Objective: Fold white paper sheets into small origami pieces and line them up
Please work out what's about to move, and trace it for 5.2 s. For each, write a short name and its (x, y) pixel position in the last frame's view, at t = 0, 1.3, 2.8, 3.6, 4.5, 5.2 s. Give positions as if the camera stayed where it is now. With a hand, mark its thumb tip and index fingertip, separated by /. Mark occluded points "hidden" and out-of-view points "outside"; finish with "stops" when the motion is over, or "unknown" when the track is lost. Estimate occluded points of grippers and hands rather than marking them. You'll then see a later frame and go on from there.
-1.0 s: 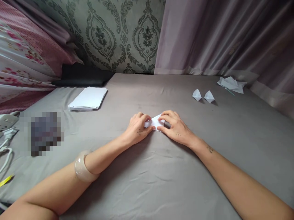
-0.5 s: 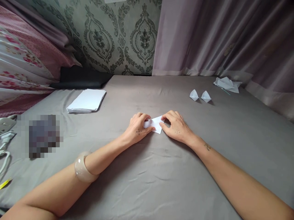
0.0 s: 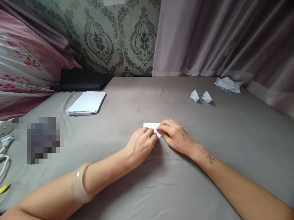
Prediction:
white folded origami paper: (153, 128) (156, 129) (156, 131) (157, 130) (157, 130) (159, 131)
left hand: (156, 139)/(155, 140) (151, 129)/(147, 125) (150, 129)/(152, 131) (148, 135)/(145, 135) (153, 130)/(147, 129) (154, 127)/(153, 124)
right hand: (163, 131)/(157, 132) (158, 133)/(159, 119) (164, 130)/(159, 131) (168, 134)/(168, 138) (166, 129)/(170, 133) (163, 131)/(159, 127)

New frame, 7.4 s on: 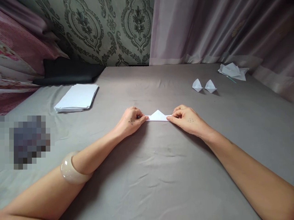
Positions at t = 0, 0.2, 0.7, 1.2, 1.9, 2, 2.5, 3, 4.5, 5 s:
white folded origami paper: (158, 116) (158, 117) (158, 116) (158, 116) (158, 117) (158, 117) (161, 116) (160, 109) (174, 117) (175, 123)
left hand: (148, 117)/(144, 121) (148, 117)/(144, 121) (147, 118)/(144, 121) (151, 126)/(154, 126) (145, 127)/(145, 130) (148, 125)/(146, 128) (150, 120)/(149, 123) (151, 115)/(150, 118) (174, 116)/(176, 114) (176, 121)/(176, 115)
right hand: (168, 117)/(173, 123) (167, 117)/(174, 123) (169, 118)/(175, 122) (167, 123)/(160, 123) (165, 127)/(165, 120) (166, 127)/(167, 121) (176, 119)/(171, 118) (170, 119)/(173, 107) (179, 125)/(175, 113) (183, 123)/(175, 115)

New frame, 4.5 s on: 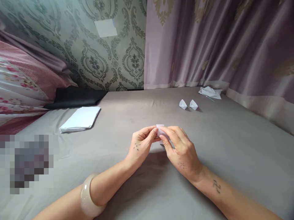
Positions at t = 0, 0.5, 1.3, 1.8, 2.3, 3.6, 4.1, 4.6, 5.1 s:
white folded origami paper: (160, 130) (162, 136) (162, 132) (162, 135) (161, 137) (161, 145) (166, 146) (166, 148) (164, 152)
left hand: (159, 129)/(162, 128) (162, 133)/(162, 129) (162, 133)/(164, 128) (164, 134)/(167, 129) (164, 134)/(167, 130) (160, 129)/(162, 130) (162, 132)/(162, 135) (162, 133)/(162, 138) (162, 133)/(162, 139)
right hand: (165, 137)/(160, 127) (167, 135)/(161, 129) (165, 135)/(159, 130) (166, 133)/(160, 131) (167, 134)/(159, 131) (160, 136)/(159, 134) (164, 132)/(162, 135) (163, 134)/(162, 135) (167, 137)/(159, 137)

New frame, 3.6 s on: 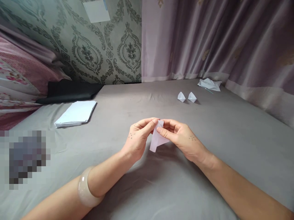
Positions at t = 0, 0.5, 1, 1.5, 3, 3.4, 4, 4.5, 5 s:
white folded origami paper: (158, 137) (164, 138) (164, 140) (162, 143) (165, 142) (167, 140) (161, 120) (162, 125) (161, 126)
left hand: (158, 121)/(160, 122) (160, 124)/(160, 127) (160, 125)/(160, 130) (160, 125)/(159, 131) (161, 127)/(159, 131) (154, 130)/(161, 123) (162, 132)/(161, 128) (158, 125)/(161, 123) (157, 125)/(161, 125)
right hand: (158, 128)/(157, 126) (161, 124)/(160, 127) (161, 126)/(160, 127) (164, 129)/(157, 129) (161, 130)/(161, 134) (165, 129)/(167, 131) (168, 117)/(164, 122) (163, 128)/(162, 128) (168, 127)/(163, 129)

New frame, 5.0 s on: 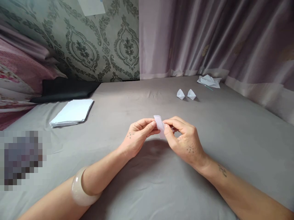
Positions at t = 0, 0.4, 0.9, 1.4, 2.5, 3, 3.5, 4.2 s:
white folded origami paper: (160, 124) (162, 131) (163, 135) (163, 134) (160, 133) (160, 135) (160, 133) (161, 136)
right hand: (167, 126)/(161, 127) (163, 125)/(161, 127) (165, 126)/(159, 126) (166, 127)/(156, 125) (166, 130)/(158, 131) (161, 127)/(162, 124) (163, 128)/(157, 123) (160, 126)/(157, 124)

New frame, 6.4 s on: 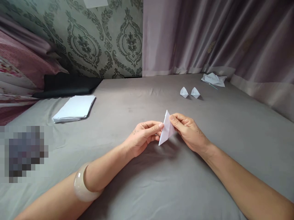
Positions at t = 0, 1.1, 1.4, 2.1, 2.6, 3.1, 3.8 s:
white folded origami paper: (166, 128) (166, 129) (160, 127) (165, 126) (154, 131) (157, 137) (160, 137)
left hand: (163, 124)/(165, 129) (167, 127)/(167, 128) (164, 128)/(160, 129) (157, 132)/(159, 131) (155, 128)/(156, 118) (157, 131)/(157, 127) (159, 133)/(157, 129)
right hand: (169, 117)/(169, 125) (170, 118)/(169, 127) (162, 127)/(162, 117) (166, 127)/(162, 118) (168, 134)/(157, 128) (165, 124)/(158, 125) (165, 125)/(164, 132)

